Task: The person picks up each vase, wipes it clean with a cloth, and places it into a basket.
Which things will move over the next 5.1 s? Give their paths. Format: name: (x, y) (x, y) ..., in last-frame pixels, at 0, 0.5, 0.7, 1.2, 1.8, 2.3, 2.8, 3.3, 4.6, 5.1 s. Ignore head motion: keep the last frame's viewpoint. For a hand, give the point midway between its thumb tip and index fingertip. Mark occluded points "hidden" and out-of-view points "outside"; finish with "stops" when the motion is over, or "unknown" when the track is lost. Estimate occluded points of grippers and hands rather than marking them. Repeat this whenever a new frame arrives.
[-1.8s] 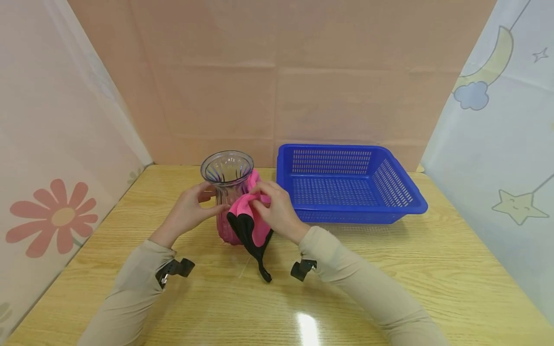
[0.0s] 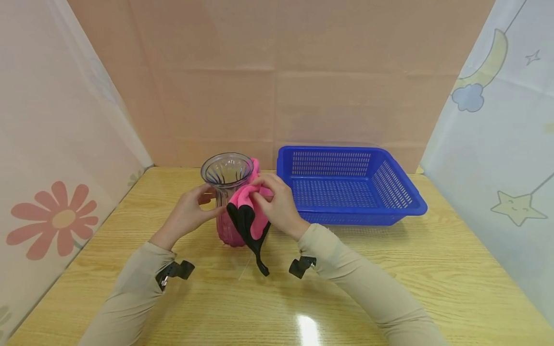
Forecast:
pink and black cloth: (249, 210) (250, 213) (249, 216) (252, 220) (253, 224) (254, 225) (251, 218) (250, 213) stops
right hand: (253, 191) (252, 194) (252, 197) (253, 201) (255, 206) (256, 206) (253, 198) (252, 193) stops

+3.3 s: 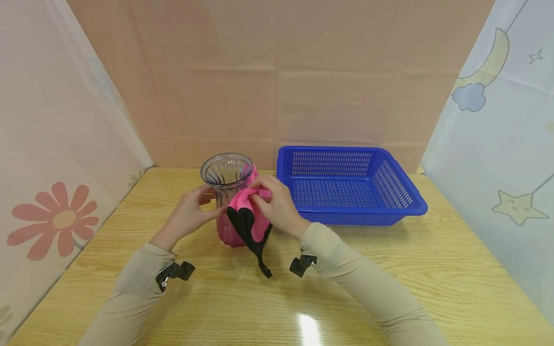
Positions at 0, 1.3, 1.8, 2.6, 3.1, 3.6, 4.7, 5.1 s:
pink and black cloth: (250, 213) (250, 209) (250, 211) (250, 217) (252, 220) (254, 225) (252, 221) (251, 215)
right hand: (252, 193) (254, 189) (252, 192) (253, 197) (255, 202) (257, 207) (254, 202) (253, 196)

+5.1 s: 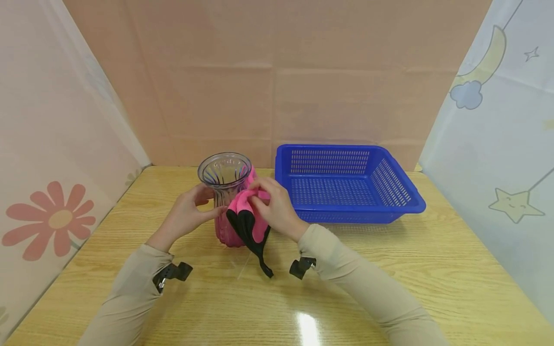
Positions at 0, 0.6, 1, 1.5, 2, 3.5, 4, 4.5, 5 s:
pink and black cloth: (249, 214) (249, 208) (251, 203) (250, 203) (248, 210) (253, 225) stops
right hand: (252, 195) (254, 188) (257, 183) (255, 183) (252, 190) (255, 206) (256, 210) (255, 214) (254, 209)

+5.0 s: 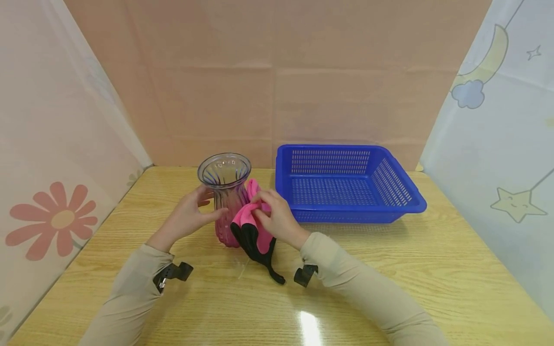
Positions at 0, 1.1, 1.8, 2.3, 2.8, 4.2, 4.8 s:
pink and black cloth: (254, 227) (250, 205) (250, 207) (249, 210) (251, 215) (254, 225) (253, 223)
right hand: (255, 209) (256, 186) (254, 187) (252, 190) (251, 196) (257, 207) (255, 205)

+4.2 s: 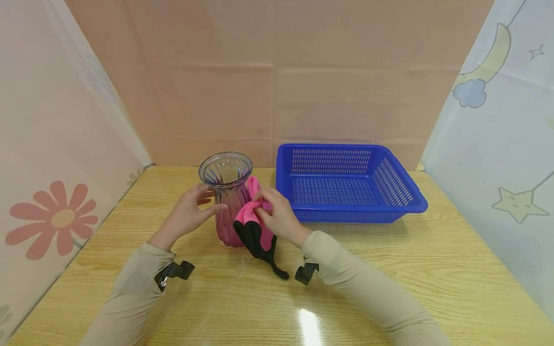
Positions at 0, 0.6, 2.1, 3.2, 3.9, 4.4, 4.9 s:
pink and black cloth: (255, 225) (254, 223) (251, 204) (250, 213) (254, 222) stops
right hand: (257, 207) (255, 205) (256, 185) (252, 193) (256, 204) (258, 208) (256, 204)

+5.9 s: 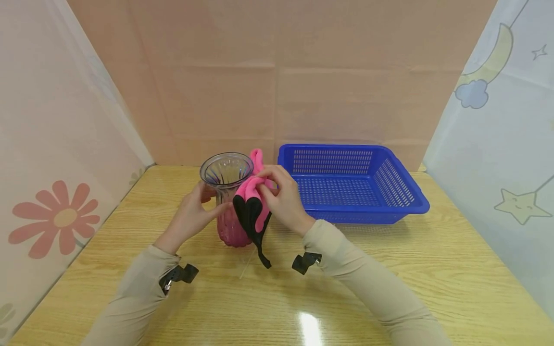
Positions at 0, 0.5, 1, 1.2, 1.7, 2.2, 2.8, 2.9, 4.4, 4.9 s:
pink and black cloth: (252, 202) (254, 199) (252, 204) (251, 209) (252, 217) (254, 223) (255, 225) (254, 223) (251, 204) (250, 214)
right hand: (258, 182) (260, 179) (257, 185) (255, 190) (253, 199) (256, 206) (256, 206) (256, 205) (256, 184) (251, 195)

